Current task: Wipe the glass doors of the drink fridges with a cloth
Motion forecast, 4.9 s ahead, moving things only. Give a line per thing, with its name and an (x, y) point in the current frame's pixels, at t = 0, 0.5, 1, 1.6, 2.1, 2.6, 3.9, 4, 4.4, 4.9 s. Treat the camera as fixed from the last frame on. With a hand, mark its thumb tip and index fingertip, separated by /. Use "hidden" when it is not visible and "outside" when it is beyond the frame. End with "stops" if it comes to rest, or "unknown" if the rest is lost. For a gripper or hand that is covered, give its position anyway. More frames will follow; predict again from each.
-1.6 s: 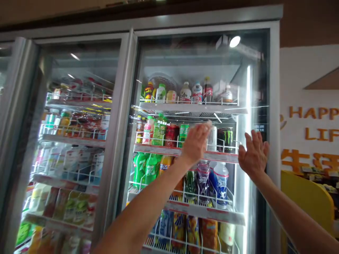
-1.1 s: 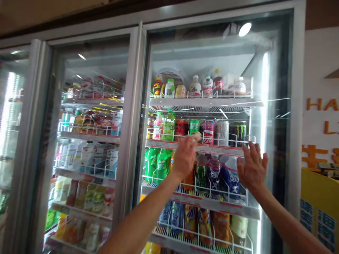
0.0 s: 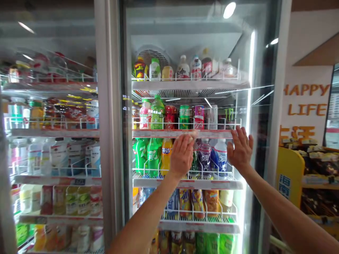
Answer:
small beige cloth: (191, 136) (190, 125) (180, 113) (195, 119) (218, 116) (217, 144) (205, 158) (199, 164) (173, 188) (153, 196)
left hand: (186, 150)/(189, 138) (188, 141)/(190, 129) (181, 130)/(181, 118) (188, 134)/(188, 118) (162, 151)/(157, 137) (162, 151)/(156, 137) (160, 155)/(156, 142) (159, 161)/(156, 147) (145, 189)/(146, 175) (127, 204)/(127, 188)

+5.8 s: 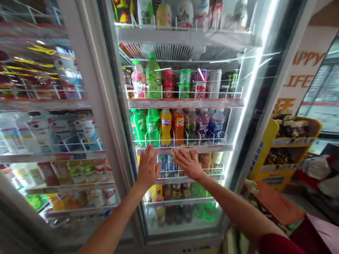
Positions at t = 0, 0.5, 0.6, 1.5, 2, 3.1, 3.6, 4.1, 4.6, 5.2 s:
small beige cloth: (180, 153) (194, 134) (198, 161) (260, 105) (255, 113) (195, 119) (170, 122) (142, 120) (140, 118) (154, 134)
left hand: (158, 162)/(160, 150) (172, 150)/(173, 137) (178, 154)/(180, 141) (184, 153)/(186, 139) (189, 151)/(189, 138) (166, 162)/(162, 148) (149, 164)/(142, 151) (134, 165)/(126, 151) (131, 157)/(122, 143) (142, 143)/(134, 127)
right hand: (183, 161)/(174, 156) (199, 146)/(191, 140) (204, 167)/(195, 164) (243, 123)/(247, 112) (245, 132)/(245, 122) (194, 139)/(188, 130) (173, 143)/(164, 135) (147, 139)/(135, 131) (147, 137)/(135, 130) (161, 139)/(149, 133)

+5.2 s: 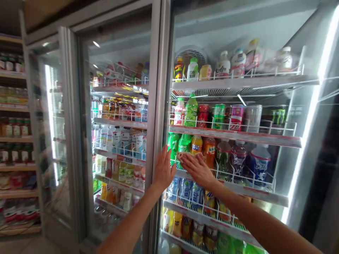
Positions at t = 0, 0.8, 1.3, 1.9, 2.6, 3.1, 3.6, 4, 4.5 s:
small beige cloth: (185, 157) (200, 105) (242, 101) (256, 150) (318, 92) (258, 121) (268, 108) (236, 97) (268, 85)
right hand: (190, 164)/(181, 156) (197, 125)/(190, 114) (234, 124)/(229, 113) (270, 157)/(259, 148) (288, 114)/(297, 97) (264, 143)/(276, 125) unknown

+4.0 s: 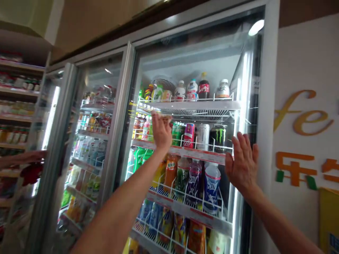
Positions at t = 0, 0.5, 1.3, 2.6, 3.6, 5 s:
small beige cloth: (160, 118) (186, 109) (224, 123) (154, 128) (150, 149) (165, 153)
left hand: (172, 127)/(169, 114) (194, 121)/(196, 109) (216, 131)/(225, 122) (157, 140)/(156, 128) (155, 162)/(151, 149) (169, 161)/(169, 149)
right hand: (228, 154)/(235, 137) (242, 159)/(250, 140) (240, 155)/(251, 137) (232, 154)/(239, 137) (232, 154)/(236, 137) (235, 159)/(238, 141)

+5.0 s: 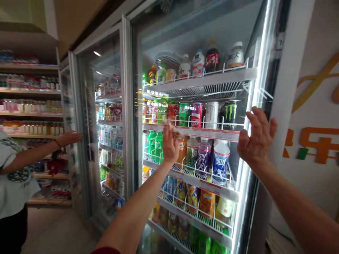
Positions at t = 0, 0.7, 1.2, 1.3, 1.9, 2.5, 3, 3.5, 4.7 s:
small beige cloth: (172, 131) (194, 128) (197, 139) (204, 152) (180, 134) (146, 115) (156, 113) (158, 113) (183, 139)
left hand: (176, 139)/(175, 127) (192, 142)/(194, 130) (192, 150)/(191, 140) (195, 158)/(199, 149) (181, 145)/(182, 134) (161, 122)/(156, 110) (167, 124)/(162, 111) (171, 124)/(168, 112) (174, 143)/(178, 133)
right hand: (242, 131)/(246, 112) (241, 131)/(244, 112) (240, 130)/(242, 112) (241, 130)/(242, 112) (237, 131)/(240, 113) (237, 126)/(241, 111) (237, 129)/(243, 111) (241, 130)/(244, 112) (236, 131)/(239, 113)

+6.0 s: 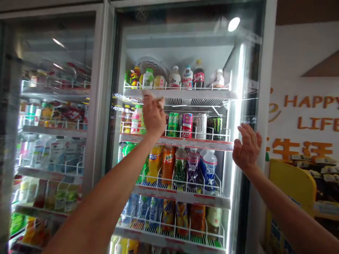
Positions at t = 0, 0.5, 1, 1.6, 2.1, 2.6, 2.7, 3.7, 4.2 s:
small beige cloth: (153, 100) (173, 104) (211, 100) (169, 136) (159, 151) (164, 148) (211, 152) (181, 167) (193, 136)
left hand: (167, 114)/(162, 101) (182, 119)/(179, 107) (215, 116)/(215, 101) (173, 153)/(172, 139) (155, 160)/(155, 145) (125, 167)/(120, 150) (125, 166)/(120, 150) (126, 164)/(122, 151) (127, 164)/(124, 152)
right hand: (237, 141)/(238, 127) (238, 141)/(239, 127) (244, 142)/(249, 126) (242, 143)/(244, 126) (180, 175)/(183, 160) (157, 161)/(157, 151) (190, 156)/(195, 146) (171, 181)/(170, 174) (184, 145)/(188, 134)

